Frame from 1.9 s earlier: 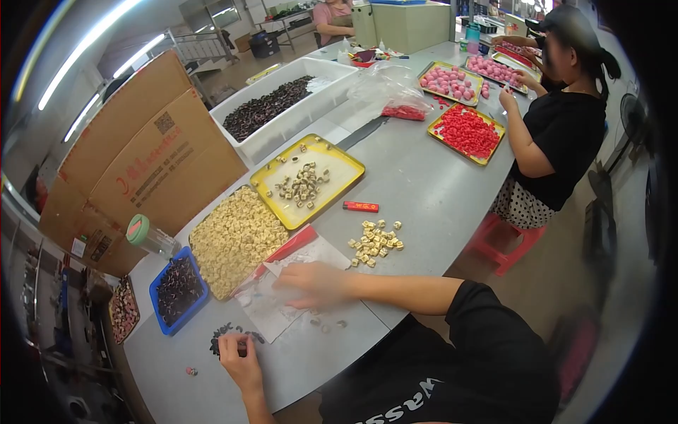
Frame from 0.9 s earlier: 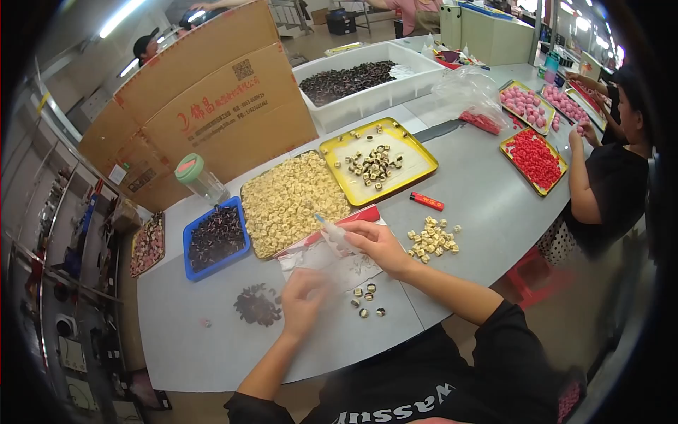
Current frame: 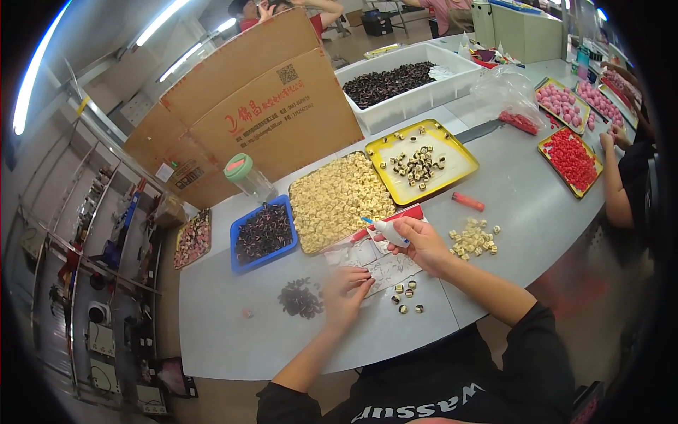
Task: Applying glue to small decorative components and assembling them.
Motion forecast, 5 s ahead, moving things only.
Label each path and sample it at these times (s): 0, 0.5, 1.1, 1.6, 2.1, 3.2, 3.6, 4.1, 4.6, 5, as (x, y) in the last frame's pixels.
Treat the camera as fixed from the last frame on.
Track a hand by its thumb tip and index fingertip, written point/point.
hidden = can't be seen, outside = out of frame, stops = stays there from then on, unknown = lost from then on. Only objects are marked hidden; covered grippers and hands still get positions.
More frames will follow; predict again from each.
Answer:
left hand: (370, 283)/(369, 277) (370, 286)/(369, 280) (368, 284)/(367, 278) (371, 286)/(366, 276) (374, 286)/(365, 274) (375, 288)/(358, 271) (376, 287)/(355, 271) stops

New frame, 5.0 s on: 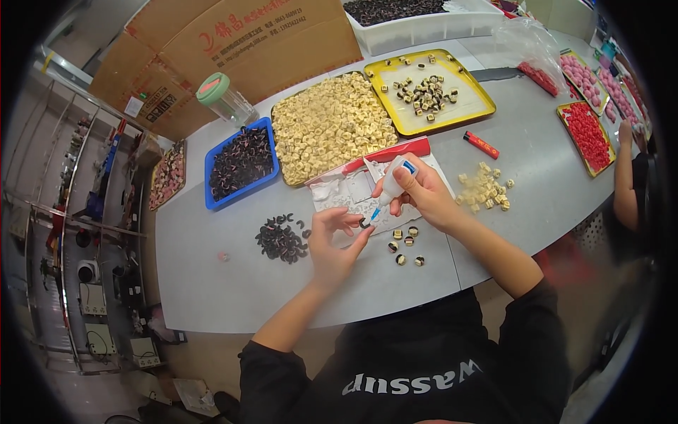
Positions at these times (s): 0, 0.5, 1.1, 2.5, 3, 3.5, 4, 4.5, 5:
white glue bottle with blue nozzle: (396, 179) (396, 181) (399, 179) (403, 178) (401, 179) (404, 175) (402, 180) (400, 163) (390, 191)
black C-shaped piece: (363, 224) (364, 224) (367, 225) hidden (371, 228) (371, 228) (372, 230) (352, 222) (350, 224)
right hand: (400, 166)/(390, 174) (399, 167)/(389, 175) (400, 168)/(391, 174) (405, 168)/(393, 172) (402, 171)/(392, 175) (407, 167)/(394, 170) (405, 173)/(393, 176) (400, 165)/(396, 155) (378, 225)/(376, 209)

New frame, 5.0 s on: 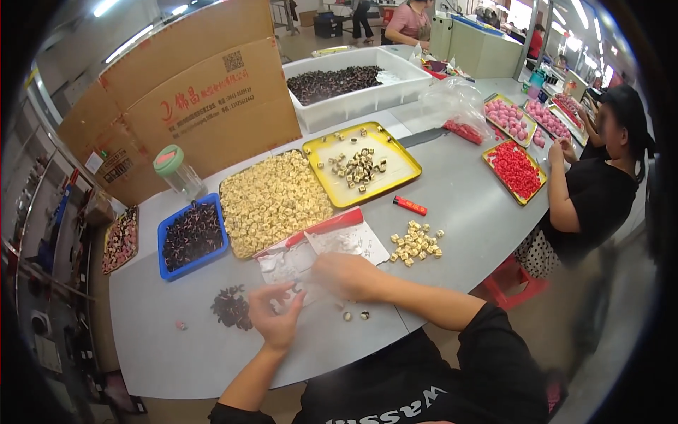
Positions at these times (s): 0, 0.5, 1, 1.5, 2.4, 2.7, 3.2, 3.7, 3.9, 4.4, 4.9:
white glue bottle with blue nozzle: (328, 258) (320, 281) stops
black C-shaped piece: (297, 289) (294, 285) (293, 286) hidden hidden (302, 288) (308, 283) (311, 287) (310, 289) (312, 292) (316, 299)
cream cube-shaped piece: hidden hidden hidden hidden (329, 244) (326, 253) (326, 258) (324, 275) (321, 283) (318, 289) (321, 296)
left hand: (301, 294)/(275, 287) (299, 290)/(273, 283) (298, 291)/(274, 283) (298, 289)/(278, 283) (301, 291)/(281, 283) (306, 292)/(284, 283) (311, 290)/(288, 280) (317, 293)/(297, 283) (317, 296)/(296, 287) (319, 298)/(301, 291) (324, 303)/(302, 296)
right hand: (323, 288)/(319, 273) (385, 213)/(392, 208) (389, 241)/(385, 228) (382, 229)/(382, 219) (333, 254)/(324, 243) (331, 262)/(320, 250) (331, 268)/(318, 258) (330, 280)/(318, 272) (324, 283)/(316, 273) (322, 288)/(316, 280) (325, 295)/(328, 275)

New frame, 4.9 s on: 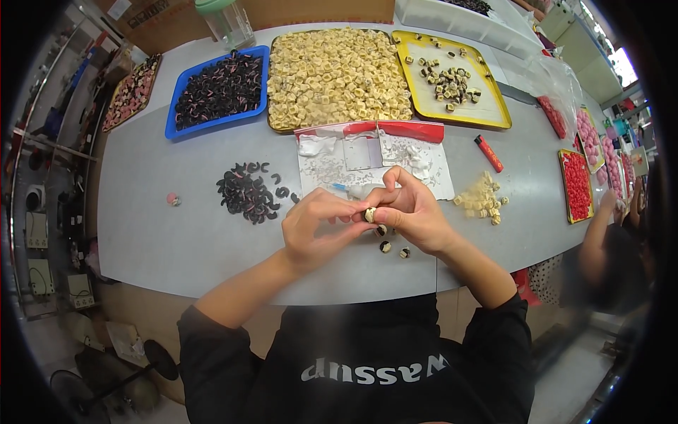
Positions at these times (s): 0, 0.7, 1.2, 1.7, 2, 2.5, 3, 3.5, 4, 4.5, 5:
black C-shaped piece: (362, 215) (367, 225) (366, 233) (366, 228) (366, 225) (373, 231) (366, 234) (364, 238) (382, 209) (446, 206) hidden
cream cube-shaped piece: (371, 214) (373, 225) (371, 234) (370, 229) (370, 225) (377, 230) (369, 233) (367, 237) (385, 209) (448, 205) hidden
cream bead with black band: (435, 212) (435, 212) (435, 212) (435, 212) (435, 212) (435, 212) (435, 212) (435, 212) (435, 212) (435, 212) (402, 221)
left hand: (368, 224)/(351, 207) (371, 233)/(358, 217) (374, 244)/(342, 225) (370, 240)/(335, 218) (367, 241)/(342, 195) (370, 241)/(361, 203) (366, 233)/(373, 199) (366, 237)/(370, 214) (353, 220)/(367, 192) (341, 189)/(354, 183) (347, 197)/(358, 191)
right hand: (375, 215)/(387, 191) (377, 226)/(391, 195) (375, 236)/(389, 200) (374, 230)/(382, 196) (395, 228)/(388, 188) (379, 253)/(372, 225) (367, 244)/(367, 224) (363, 248)/(365, 230) (384, 220)/(386, 200) (443, 213)/(448, 203) (380, 241)/(409, 213)

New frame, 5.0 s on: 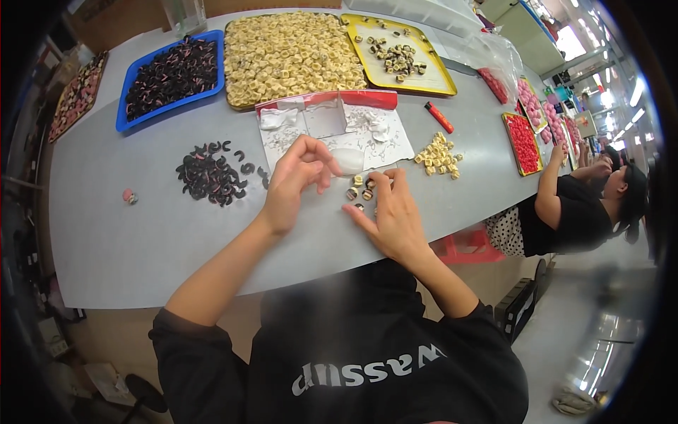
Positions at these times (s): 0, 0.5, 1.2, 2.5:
white glue bottle with blue nozzle: (347, 161) (340, 163) (327, 146) (394, 106)
left hand: (318, 162)/(326, 156) (246, 125)/(246, 114) (257, 197)/(258, 189) (346, 182)/(357, 169)
right hand: (351, 208)/(374, 176) (343, 170)/(352, 144) (337, 162)/(337, 139) (421, 93)/(392, 90)

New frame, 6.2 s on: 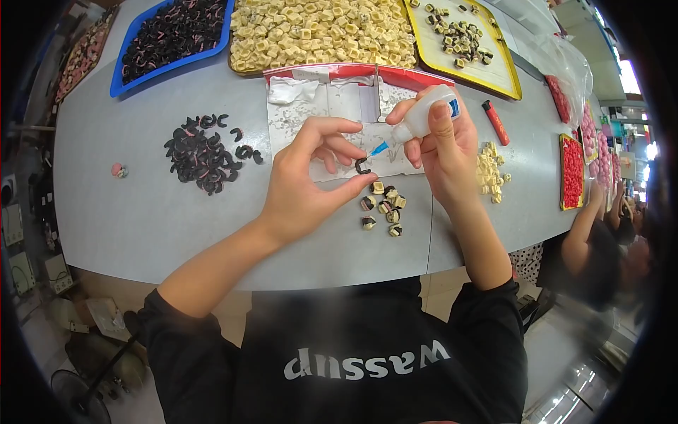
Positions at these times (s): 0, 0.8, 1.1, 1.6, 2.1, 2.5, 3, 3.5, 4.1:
white glue bottle with blue nozzle: (427, 113) (418, 106) (356, 139) (362, 157) (362, 157) (362, 157) hidden hidden hidden
black C-shaped piece: (361, 166) (323, 140) (318, 142) (314, 140) (321, 141) (343, 159) (355, 160) (359, 163) (364, 172)
cream cube-shaped piece: hidden hidden hidden hidden (452, 153) (402, 146) (384, 142) (375, 159) (373, 171)
left hand: (370, 180)/(356, 129) (345, 153)/(287, 92) (330, 147)/(275, 92) (325, 148)/(279, 102) (333, 149)/(289, 103) (354, 172)/(323, 120) (362, 171)/(336, 124) (362, 173)/(339, 134) (360, 180)/(340, 147)
right hand: (447, 99)/(416, 98) (435, 105)/(430, 87) (368, 166)/(373, 141) (442, 167)/(455, 143) (457, 161)/(458, 146) (410, 159)/(402, 141) (393, 153)/(381, 133) (387, 162)/(383, 123) (381, 176)/(371, 139)

